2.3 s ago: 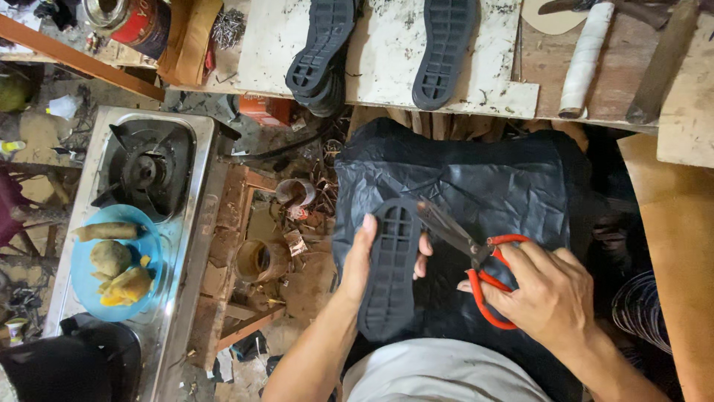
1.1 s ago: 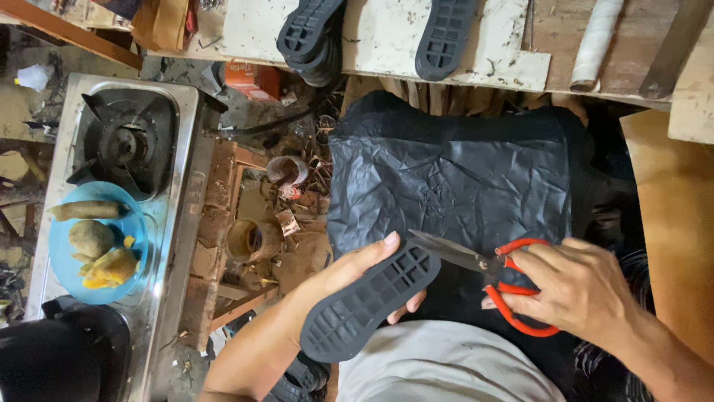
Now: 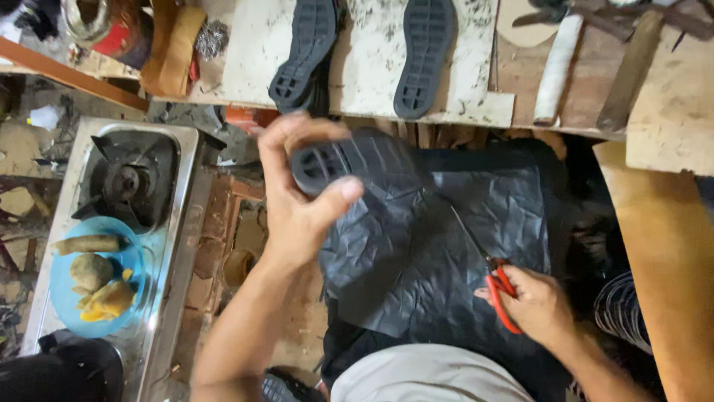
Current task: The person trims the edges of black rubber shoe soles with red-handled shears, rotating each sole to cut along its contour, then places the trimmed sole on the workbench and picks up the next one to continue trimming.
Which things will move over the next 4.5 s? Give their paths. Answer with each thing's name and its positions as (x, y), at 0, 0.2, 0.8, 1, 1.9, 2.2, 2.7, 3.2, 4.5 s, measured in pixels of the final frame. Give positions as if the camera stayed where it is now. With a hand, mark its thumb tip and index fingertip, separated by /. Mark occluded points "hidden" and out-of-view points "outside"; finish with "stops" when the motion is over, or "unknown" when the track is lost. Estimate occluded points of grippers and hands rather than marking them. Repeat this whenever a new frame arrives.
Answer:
red-handled shears: (491, 268) (479, 263) (475, 265) (475, 263) (472, 261) (473, 261) (474, 280) (458, 295) (466, 314)
black rubber shoe sole: (359, 165) (399, 40) (424, 41) (424, 45) (422, 51) stops
black rubber shoe sole: (306, 49) (306, 49) (306, 49) (306, 49) (309, 48) (309, 63) (380, 202) (389, 223) (404, 230)
left hand: (351, 193)/(305, 133) (401, 80)/(359, 56) (435, 100)/(401, 75) (435, 107)/(399, 78) (317, 75)/(299, 67) (285, 126)/(300, 99) (385, 224)/(381, 202) (396, 254)/(394, 227) (392, 242)/(395, 222)
right hand: (483, 288)/(489, 279) (475, 283)/(487, 271) (464, 284)/(483, 265) (463, 284)/(484, 267) (464, 289)/(466, 277) (465, 283)/(481, 261) (466, 312)/(479, 292) (445, 330)/(462, 296) (459, 336)/(460, 318)

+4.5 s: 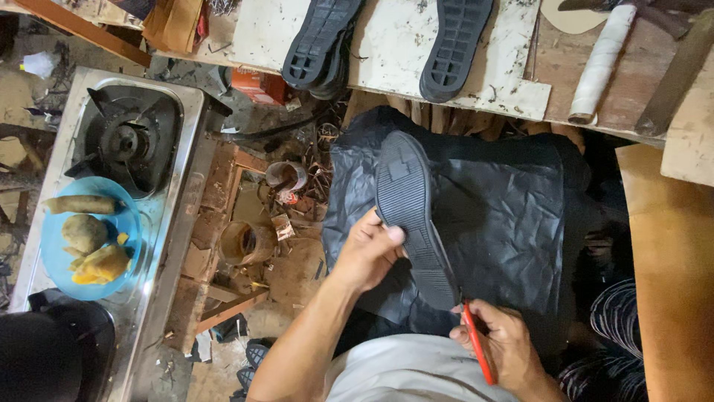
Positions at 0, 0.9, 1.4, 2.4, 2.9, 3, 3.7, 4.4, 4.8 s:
red-handled shears: (465, 308) (467, 281) (456, 266) (452, 275) (459, 279) (460, 275) (441, 271) (456, 269) (468, 283)
black rubber shoe sole: (415, 220) (414, 237) (407, 233) (409, 240) (412, 253) (407, 246) (399, 243) (407, 248) (401, 254)
left hand: (399, 231)/(405, 210) (399, 225)/(397, 197) (401, 235)/(398, 209) (395, 244)/(400, 220) (399, 252)/(405, 230) (393, 246)/(398, 221) (387, 248)/(395, 221) (398, 252)/(406, 227) (390, 256)/(402, 233)
right hand: (456, 328)/(459, 312) (453, 312)/(466, 301) (437, 298)/(465, 260) (430, 311)/(457, 276) (439, 312)/(464, 281) (444, 313)/(467, 272) (425, 307)/(447, 288) (434, 306)/(462, 270) (450, 320)/(475, 286)

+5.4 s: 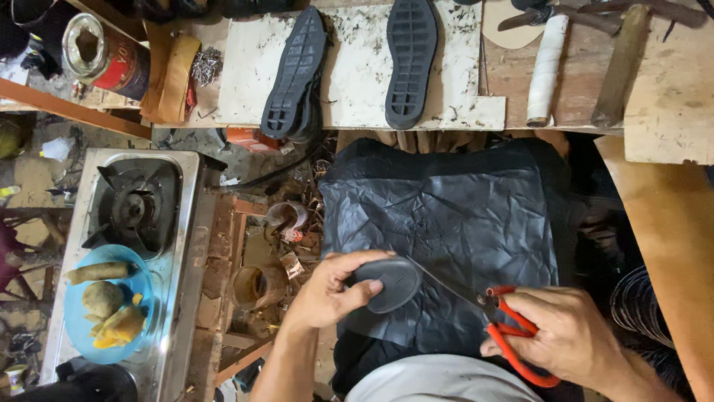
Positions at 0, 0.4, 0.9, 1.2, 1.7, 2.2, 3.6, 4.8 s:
red-handled shears: (488, 304) (469, 251) (460, 277) (450, 283) (456, 302) (458, 303) (464, 305) (464, 287)
black rubber shoe sole: (385, 283) (417, 287) (349, 242) (360, 240) (355, 247) (353, 248) (372, 253) (387, 247)
left hand: (378, 287)/(390, 261) (409, 300)/(413, 269) (366, 257)/(362, 237) (358, 251)/(353, 231) (361, 259)/(354, 235) (363, 259)/(355, 237) (386, 263)/(373, 229) (384, 260)/(379, 225)
right hand: (479, 349)/(496, 308) (455, 286)/(459, 275) (444, 310)/(452, 289) (435, 324)/(458, 285) (448, 344)/(465, 302) (449, 344)/(466, 296) (457, 341)/(470, 303) (452, 321)/(471, 295)

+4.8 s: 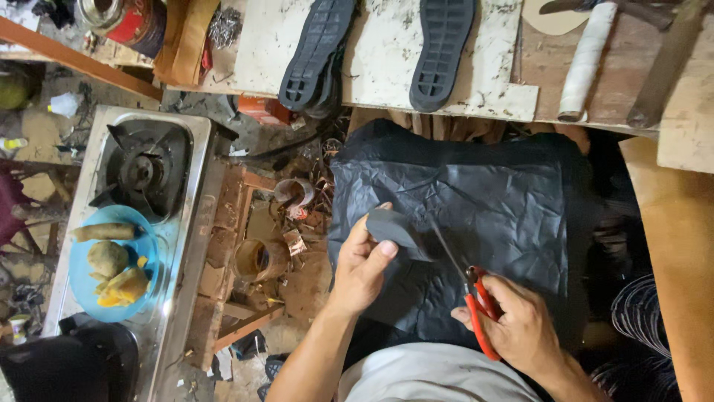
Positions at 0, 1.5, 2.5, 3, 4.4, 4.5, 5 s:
red-handled shears: (470, 279) (496, 299) (476, 262) (473, 260) (494, 269) (492, 272) (463, 276)
black rubber shoe sole: (396, 232) (412, 272) (398, 263) (406, 287) (377, 184) (372, 208) outside
left hand: (392, 246)/(389, 209) (405, 281)/(423, 239) (363, 223)/(420, 238) (389, 242)/(433, 261) (349, 215)/(323, 169) (352, 220)/(337, 182) (434, 80)/(392, 67)
right hand: (454, 312)/(476, 288) (482, 342)/(505, 295) (463, 294)/(497, 264) (464, 292)/(499, 264) (480, 300)/(498, 287) (476, 301)/(497, 290) (456, 298)/(470, 281)

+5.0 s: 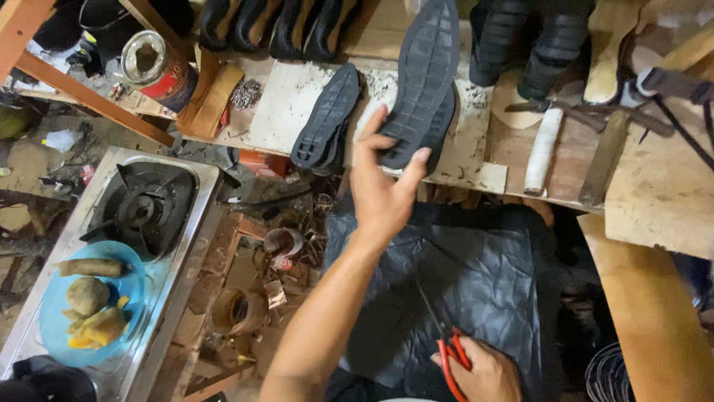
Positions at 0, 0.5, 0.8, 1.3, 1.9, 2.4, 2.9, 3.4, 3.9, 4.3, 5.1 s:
red-handled shears: (444, 335) (438, 334) (437, 335) (436, 334) (465, 336) (449, 349) (457, 339) (456, 332) (451, 333) (451, 342) (447, 341)
black rubber shoe sole: (424, 85) (429, 118) stops
black rubber shoe sole: (325, 115) (325, 115) (325, 115) (337, 112) (363, 242) (367, 257) (400, 280) (392, 282) (405, 305) stops
left hand: (423, 153)/(390, 140) (431, 163)/(414, 145) (363, 121)/(343, 99) (301, 122)/(295, 112) (384, 275)/(389, 254) (385, 282)/(380, 250) (412, 312)/(408, 279) (388, 288)/(383, 258) (398, 315)/(399, 275) (397, 313)/(403, 279) (394, 302)/(398, 280)
right hand: (438, 358)/(451, 340) (433, 365)/(432, 341) (431, 365)/(435, 342) (430, 357)/(444, 333) (457, 366)/(463, 351) (438, 383)/(455, 353) (437, 367)/(456, 360) (441, 365)/(464, 333) (432, 377)/(458, 329) (435, 379)/(461, 334) (431, 377)/(458, 344)

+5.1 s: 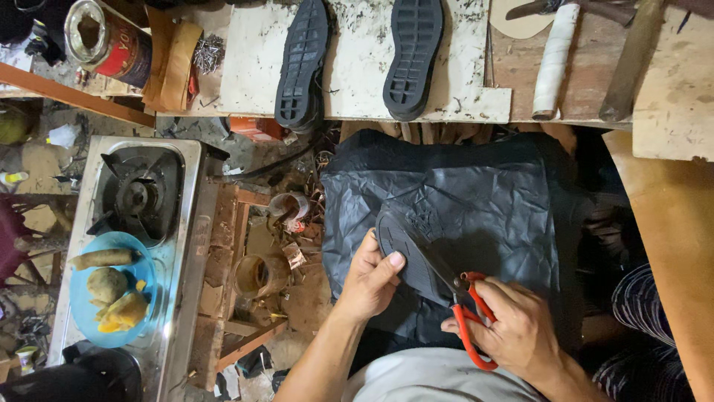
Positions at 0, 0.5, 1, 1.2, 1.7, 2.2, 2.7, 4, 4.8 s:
red-handled shears: (459, 287) (463, 290) (461, 282) (457, 278) (467, 278) (459, 279) (462, 279) (499, 306) (488, 247)
black rubber shoe sole: (411, 255) (409, 251) (406, 251) (412, 261) (408, 257) (414, 260) (411, 259) (396, 276) (422, 286)
left hand: (400, 255)/(402, 233) (397, 255)/(397, 231) (397, 258)/(399, 233) (405, 264)/(407, 241) (394, 257)/(402, 239) (400, 259)/(406, 240) (397, 260)/(405, 241) (392, 275)/(406, 256) (415, 326)/(426, 303)
right hand: (444, 323)/(471, 289) (450, 324)/(473, 293) (444, 317)/(466, 280) (437, 316)/(467, 278) (450, 316)/(475, 276) (441, 317)/(467, 277) (446, 316)/(470, 275) (502, 355)/(515, 309) (456, 276)/(468, 260)

